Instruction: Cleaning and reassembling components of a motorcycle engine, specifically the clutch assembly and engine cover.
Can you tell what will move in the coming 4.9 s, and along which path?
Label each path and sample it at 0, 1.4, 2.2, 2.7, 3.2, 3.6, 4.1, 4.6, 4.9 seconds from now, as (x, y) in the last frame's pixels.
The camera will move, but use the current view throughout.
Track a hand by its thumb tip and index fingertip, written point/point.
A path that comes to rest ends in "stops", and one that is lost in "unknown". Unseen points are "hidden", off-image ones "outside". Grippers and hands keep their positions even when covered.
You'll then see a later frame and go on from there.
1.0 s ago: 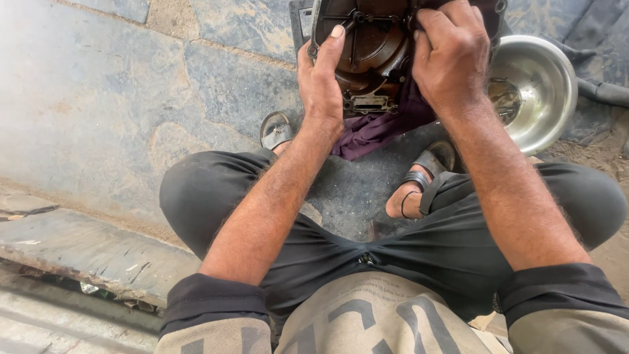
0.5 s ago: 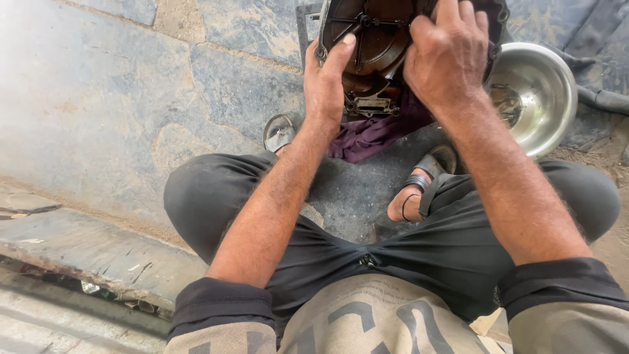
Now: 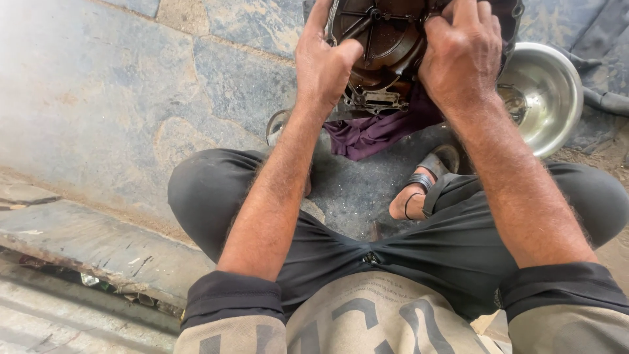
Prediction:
dark metal engine cover: (409, 41) (412, 39) (415, 39) (421, 46) (415, 58) (418, 57) (420, 56) (423, 60) (420, 62)
purple cloth: (405, 120) (418, 115) (412, 121) (405, 127) (427, 124) (415, 118) (471, 131) (463, 125) (458, 119)
left hand: (350, 54)/outside (351, 41)/outside (357, 42)/outside (362, 46)/outside (364, 54)/(341, 6) (361, 51)/(337, 7) (352, 44)/outside stops
right hand: (444, 36)/(435, 33) (445, 35)/(443, 38) (459, 31)/(451, 35) (442, 37)/(440, 35) (439, 65)/(440, 58) (434, 48)/(441, 42) (512, 103)/(522, 80) (500, 91)/(515, 75) (491, 111)/(510, 68)

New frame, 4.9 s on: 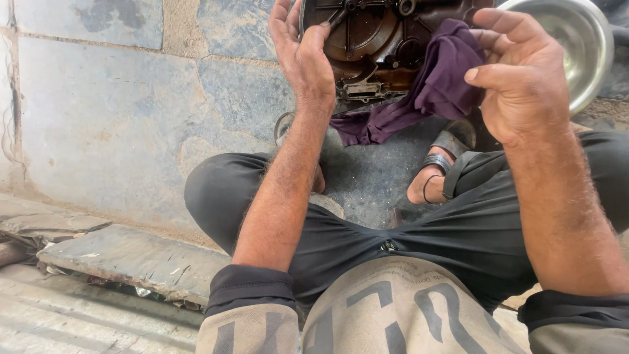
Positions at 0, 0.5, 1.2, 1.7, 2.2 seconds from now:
purple cloth: (434, 87) (436, 92) (443, 73) (431, 93) (414, 92)
right hand: (467, 71)/(478, 20) (489, 61)/(493, 27) (521, 46)/(530, 35) (464, 39)/(467, 36) (422, 61)/(437, 40)

